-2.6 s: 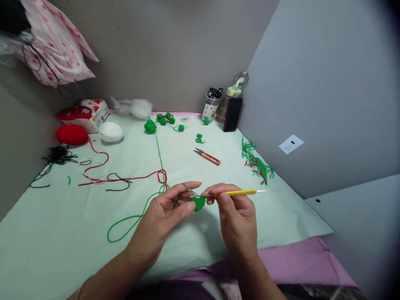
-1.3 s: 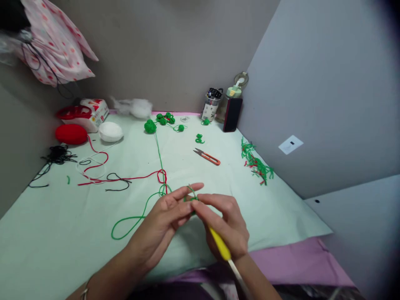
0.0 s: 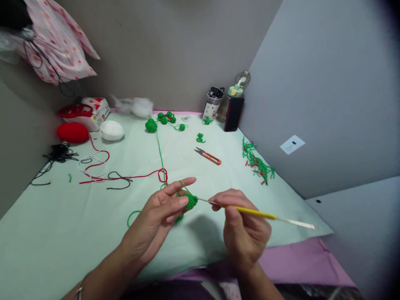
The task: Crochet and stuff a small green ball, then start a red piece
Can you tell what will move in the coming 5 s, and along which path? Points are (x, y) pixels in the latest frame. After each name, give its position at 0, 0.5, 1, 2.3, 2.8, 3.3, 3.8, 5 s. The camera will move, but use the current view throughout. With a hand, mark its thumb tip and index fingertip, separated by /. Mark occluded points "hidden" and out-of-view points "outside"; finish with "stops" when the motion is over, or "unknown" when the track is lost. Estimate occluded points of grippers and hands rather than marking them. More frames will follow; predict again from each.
yellow-handled crochet hook: (251, 212) (225, 239) (236, 191) (247, 215) (237, 190) (235, 234) (214, 242) (226, 244)
small green crochet piece: (190, 201) (195, 208) (196, 203) (192, 201) (194, 205) (196, 208) (195, 200) (196, 207)
right hand: (225, 204)/(213, 202) (207, 211)/(196, 203) (221, 191)/(210, 193) (219, 204)/(211, 197) (224, 191)/(213, 194) (211, 213)/(200, 205) (203, 211)/(192, 205) (205, 215)/(194, 207)

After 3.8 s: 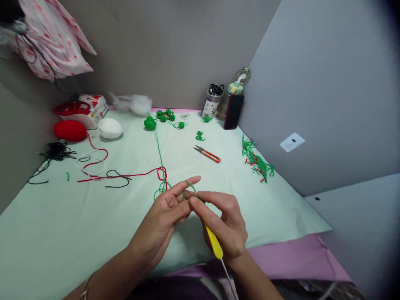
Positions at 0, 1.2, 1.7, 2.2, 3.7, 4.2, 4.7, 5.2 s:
yellow-handled crochet hook: (213, 240) (226, 243) (218, 236) (240, 195) (247, 194) (240, 185) (216, 249) (238, 218)
left hand: (199, 195)/(199, 177) (197, 198)/(197, 180) (200, 195)/(196, 174) (197, 196)/(201, 183) (198, 194)/(197, 175) (201, 198)/(199, 180) (204, 204)/(197, 177) (202, 201)/(199, 177)
right hand: (202, 209)/(191, 203) (205, 213)/(193, 205) (201, 209)/(191, 201) (216, 191)/(208, 191) (226, 193)/(215, 197) (227, 186)/(215, 191) (205, 215)/(192, 209) (210, 204)/(201, 197)

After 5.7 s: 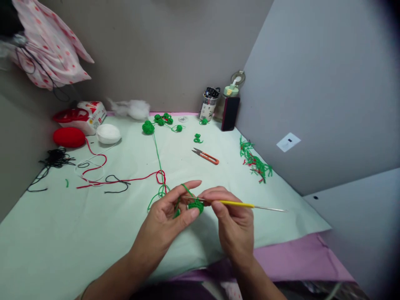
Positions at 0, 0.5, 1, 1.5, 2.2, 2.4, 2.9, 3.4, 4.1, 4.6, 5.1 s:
yellow-handled crochet hook: (235, 203) (229, 187) (245, 207) (234, 193) (242, 198) (228, 247) (235, 211) (240, 202) (243, 202) (248, 219) (220, 244)
small green crochet piece: (196, 207) (192, 206) (189, 203) (193, 204) (190, 206) (188, 203) (193, 204) (190, 202) (189, 204) (187, 204) (192, 211)
left hand: (201, 205)/(198, 182) (194, 204)/(195, 184) (191, 206)/(194, 187) (196, 202)/(191, 174) (192, 204)/(190, 176) (194, 205)/(187, 178) (198, 204)/(196, 182) (195, 200)/(193, 181) (192, 203)/(191, 186) (192, 199)/(192, 180) (195, 200)/(196, 183)
right hand: (213, 200)/(205, 200) (220, 187)/(211, 193) (221, 202)/(208, 204) (218, 194)/(207, 195) (222, 198)/(209, 202) (202, 218)/(190, 211) (209, 202)/(198, 201) (218, 200)/(208, 203) (223, 201)/(209, 202) (220, 208)/(208, 205) (204, 214)/(192, 208)

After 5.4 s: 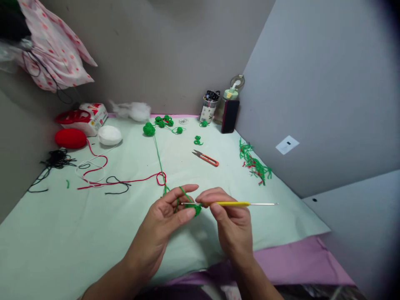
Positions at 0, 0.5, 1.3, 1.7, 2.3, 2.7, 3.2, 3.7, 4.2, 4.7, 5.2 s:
yellow-handled crochet hook: (231, 203) (236, 198) (222, 250) (236, 213) (234, 203) (237, 194) (215, 259) (235, 221) (232, 205) (235, 191) (232, 246)
small green crochet piece: (195, 209) (199, 209) (198, 208) (195, 208) (195, 210) (192, 209) (196, 209) (193, 206) (196, 209) (194, 208) (189, 203)
right hand: (212, 202)/(203, 203) (214, 199)/(209, 199) (205, 216)/(194, 212) (209, 205)/(201, 203) (211, 200)/(203, 201) (221, 196)/(210, 200) (202, 221)/(189, 219) (205, 209)/(197, 204) (209, 201)/(203, 201) (221, 193)/(211, 199) (205, 219)/(194, 215)

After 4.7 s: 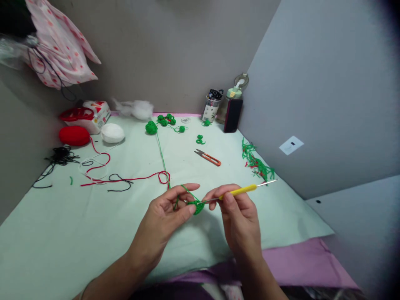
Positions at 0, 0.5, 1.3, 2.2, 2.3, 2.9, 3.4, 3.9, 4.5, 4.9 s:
yellow-handled crochet hook: (239, 191) (236, 245) (242, 211) (214, 246) (243, 225) (239, 202) (237, 200) (239, 190) (248, 217) (251, 227)
left hand: (200, 203)/(198, 187) (195, 203)/(194, 188) (204, 205)/(201, 184) (201, 198)/(198, 181) (199, 197)/(200, 183) (202, 199)/(198, 179) (203, 207)/(192, 174) (199, 203)/(193, 175) (196, 201)/(192, 181) (194, 206)/(183, 171)
right hand: (225, 193)/(214, 198) (208, 218)/(197, 213) (215, 207)/(205, 205) (205, 213)/(194, 208) (216, 207)/(207, 203) (218, 198)/(211, 200) (216, 199)/(208, 200) (225, 191)/(215, 197) (219, 210)/(209, 207) (218, 217)/(207, 216)

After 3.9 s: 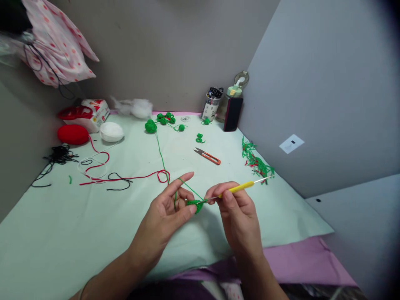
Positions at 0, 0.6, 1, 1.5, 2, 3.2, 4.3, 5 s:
yellow-handled crochet hook: (238, 188) (248, 215) (250, 225) (231, 245) (237, 205) (243, 196) (249, 224) (237, 204)
small green crochet piece: (196, 206) (191, 201) (191, 200) (195, 205) (195, 208) (194, 203) (190, 198) (196, 208)
left hand: (198, 201)/(192, 173) (195, 200)/(192, 180) (193, 204)/(182, 170) (199, 202)/(185, 170) (200, 204)/(196, 173) (198, 198)/(188, 171) (193, 200)/(193, 202) (201, 203)/(197, 178)
right hand: (224, 190)/(214, 196) (218, 209)/(208, 206) (217, 216)/(206, 214) (206, 213)/(195, 209) (214, 200)/(206, 200) (226, 194)/(216, 195) (216, 213)/(205, 210) (213, 200)/(204, 202)

